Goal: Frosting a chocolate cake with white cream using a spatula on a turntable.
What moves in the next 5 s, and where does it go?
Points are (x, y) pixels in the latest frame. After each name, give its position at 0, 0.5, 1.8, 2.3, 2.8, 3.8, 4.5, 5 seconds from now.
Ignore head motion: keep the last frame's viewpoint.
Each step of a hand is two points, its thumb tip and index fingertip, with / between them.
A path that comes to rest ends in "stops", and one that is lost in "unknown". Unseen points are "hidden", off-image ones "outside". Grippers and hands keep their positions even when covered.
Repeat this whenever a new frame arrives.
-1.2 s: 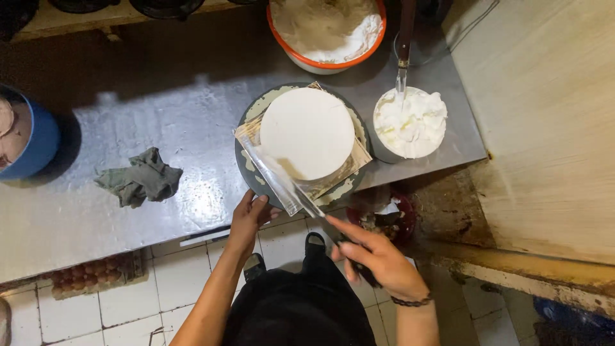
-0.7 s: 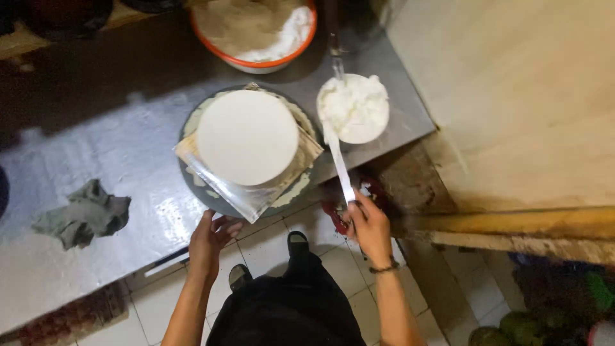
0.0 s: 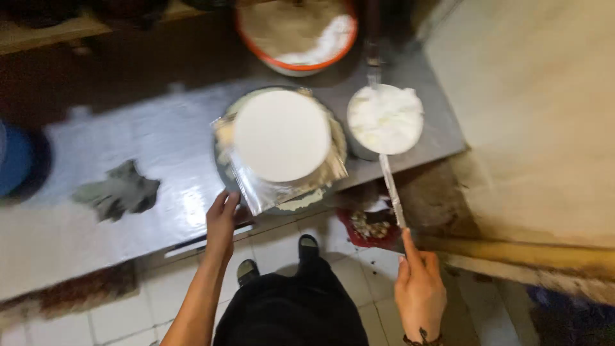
long metal frosting spatula: (394, 197) (341, 152) (363, 181) (388, 188) (333, 177) (317, 178) (311, 177) (308, 176)
left hand: (235, 194)/(238, 189) (239, 196)/(243, 187) (240, 200)/(254, 199) (234, 193)/(244, 189) (271, 215)/(276, 211) (269, 208)/(276, 211) (265, 206)/(274, 209) (282, 217)/(288, 220)
right hand: (402, 257)/(408, 229) (349, 204)/(352, 175) (370, 210)/(374, 193) (395, 248)/(398, 217) (355, 239)/(352, 207) (336, 240)/(335, 206) (331, 239)/(330, 207) (328, 239)/(328, 206)

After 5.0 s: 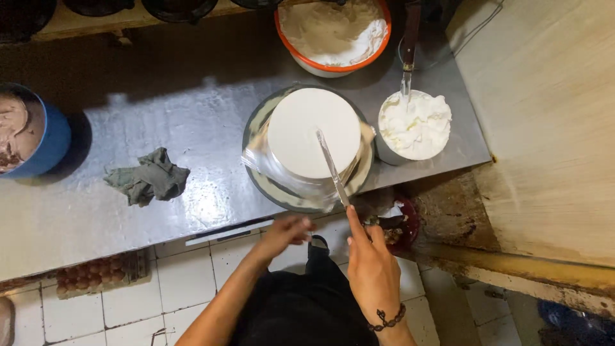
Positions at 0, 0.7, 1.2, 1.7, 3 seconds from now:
long metal frosting spatula: (336, 178) (336, 179) (336, 178) (333, 179) (418, 150)
left hand: (302, 216)/(307, 220) (272, 197)/(282, 205) (274, 196)/(284, 202) (328, 237)/(333, 233) (287, 215)/(290, 211)
right hand: (352, 241)/(354, 208) (350, 241)/(352, 207) (348, 242)/(350, 208) (347, 242)/(349, 208) (407, 201)/(419, 175)

